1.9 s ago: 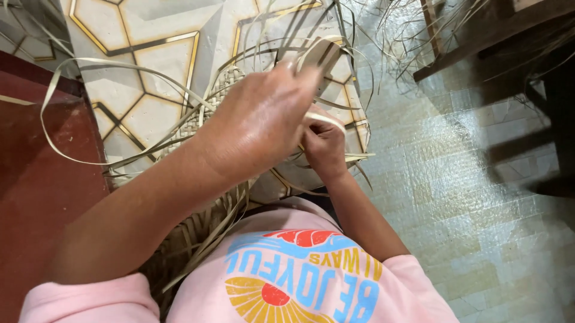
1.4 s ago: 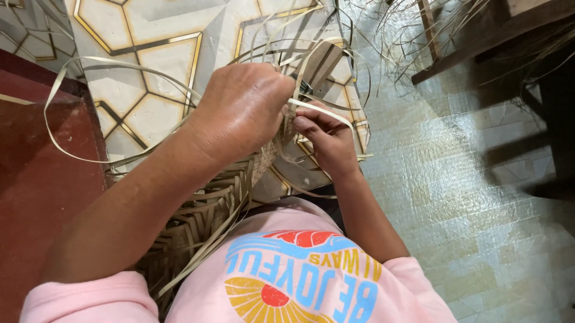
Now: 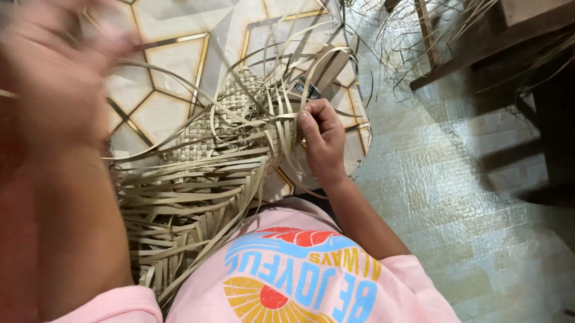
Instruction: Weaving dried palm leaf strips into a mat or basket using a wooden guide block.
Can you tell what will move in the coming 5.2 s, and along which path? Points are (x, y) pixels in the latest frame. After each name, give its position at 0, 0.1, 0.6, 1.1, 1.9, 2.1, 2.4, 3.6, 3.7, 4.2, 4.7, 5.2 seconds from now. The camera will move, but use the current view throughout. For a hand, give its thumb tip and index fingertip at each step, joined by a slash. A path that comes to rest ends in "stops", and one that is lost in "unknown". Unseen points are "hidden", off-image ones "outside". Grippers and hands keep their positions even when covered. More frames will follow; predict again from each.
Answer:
partly woven palm leaf mat with loose strips: (232, 154) (231, 154) (240, 156) (242, 157) (247, 160) (243, 161) (237, 163) (228, 169) (231, 169) (236, 168) (236, 167) (243, 166)
left hand: (150, 36)/(104, 1) (221, 78)/(219, 69) (226, 106)/(245, 107) (309, 114)/(278, 115) (300, 114)/(297, 130) (298, 122)/(300, 122) (302, 110)/(277, 126) (276, 125)/(282, 129) (275, 126)/(284, 132) (283, 127)/(286, 133) (289, 131)/(281, 120) (288, 123)/(286, 124)
right hand: (302, 114)/(304, 120) (304, 113)/(304, 119) (307, 116)/(306, 119) (309, 111)/(309, 114) (309, 123)/(308, 123) (315, 106)/(316, 105) (356, 115)/(353, 120) (292, 125)/(292, 116) (289, 122)/(290, 111) (292, 120)/(294, 118) (309, 127)/(309, 119) (309, 142)/(305, 129)

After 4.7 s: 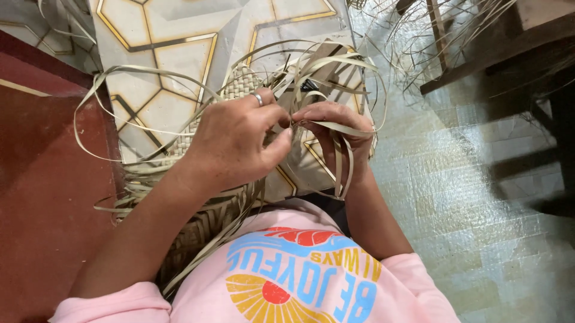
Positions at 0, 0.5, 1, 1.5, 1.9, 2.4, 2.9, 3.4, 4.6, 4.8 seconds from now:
partly woven palm leaf mat with loose strips: (234, 165) (240, 165) (240, 164) (243, 161) (242, 162) (241, 162) (239, 162) (237, 165) (242, 156) (245, 156)
left hand: (287, 131)/(280, 120) (286, 123)/(285, 124) (295, 134)/(288, 129) (290, 121)/(283, 125) (297, 122)/(296, 122) (301, 124)/(304, 120) (293, 118)/(290, 121) (287, 111)/(286, 116) unknown
right hand: (307, 127)/(307, 120) (306, 142)/(303, 130) (297, 127)/(302, 109) (300, 139)/(302, 128) (306, 143)/(307, 131) (313, 110)/(319, 104) (313, 147)/(320, 131) (305, 160)/(299, 142) (303, 122)/(302, 124) (302, 122)/(302, 123)

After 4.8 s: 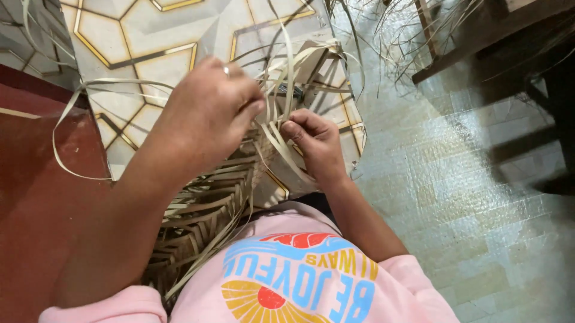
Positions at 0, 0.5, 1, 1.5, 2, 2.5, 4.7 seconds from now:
left hand: (266, 106)/(264, 105) (239, 137)/(236, 137) (293, 99)/(286, 99) (256, 66)/(284, 54) (310, 97)/(303, 99) (270, 118)/(268, 121) (250, 103)/(236, 91)

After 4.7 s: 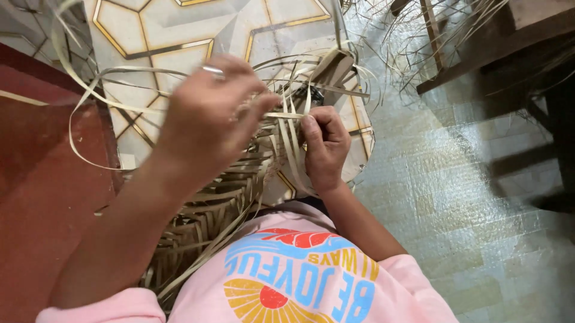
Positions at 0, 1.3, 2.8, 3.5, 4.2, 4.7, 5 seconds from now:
left hand: (272, 98)/(258, 85) (296, 118)/(289, 85) (293, 136)/(280, 145) (295, 136)/(293, 143) (299, 141)/(286, 151) (299, 134)/(287, 148) (296, 131)/(291, 138)
right hand: (308, 118)/(306, 127) (307, 126)/(311, 120) (307, 124)/(305, 128) (315, 124)/(326, 114) (308, 120)/(308, 121) (310, 124)/(309, 125) (307, 124)/(303, 121)

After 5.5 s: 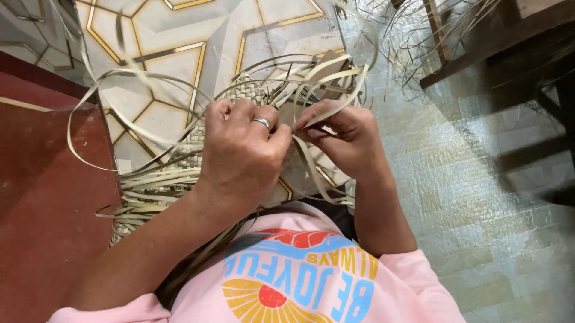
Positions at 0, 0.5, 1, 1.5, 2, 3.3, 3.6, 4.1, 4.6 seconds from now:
left hand: (267, 135)/(274, 136) (288, 142)/(275, 150) (296, 136)/(278, 145) (292, 135)/(288, 136) (286, 127)/(284, 124) (290, 129)/(296, 124) (291, 131)/(292, 126) (281, 123)/(289, 121) (283, 123)/(289, 124)
right hand: (298, 131)/(299, 127) (293, 130)/(301, 127) (306, 127)/(322, 121) (301, 175)/(297, 164) (481, 230)/(490, 184) (294, 128)/(301, 117) (303, 118)/(306, 116) (304, 137)/(305, 133) (305, 123)/(302, 120)

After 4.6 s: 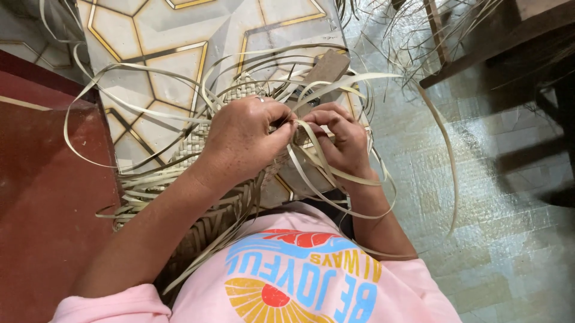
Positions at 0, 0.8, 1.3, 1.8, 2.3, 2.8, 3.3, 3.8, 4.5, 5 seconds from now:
left hand: (287, 122)/(292, 123) (284, 122)/(294, 125) (287, 123)/(292, 126) (286, 124)/(292, 119) (287, 115)/(292, 122) (266, 113)/(265, 119) (275, 113)/(276, 120) (282, 111)/(283, 117) outside/(291, 15) (295, 104)/(288, 92)
right hand: (307, 123)/(304, 120) (303, 134)/(304, 126) (337, 103)/(336, 93) (295, 114)/(304, 106) (304, 141)/(302, 134) (406, 193)/(396, 180) (352, 132)/(344, 111) (301, 140)/(310, 117) (292, 128)/(289, 126) (288, 123)/(286, 118)

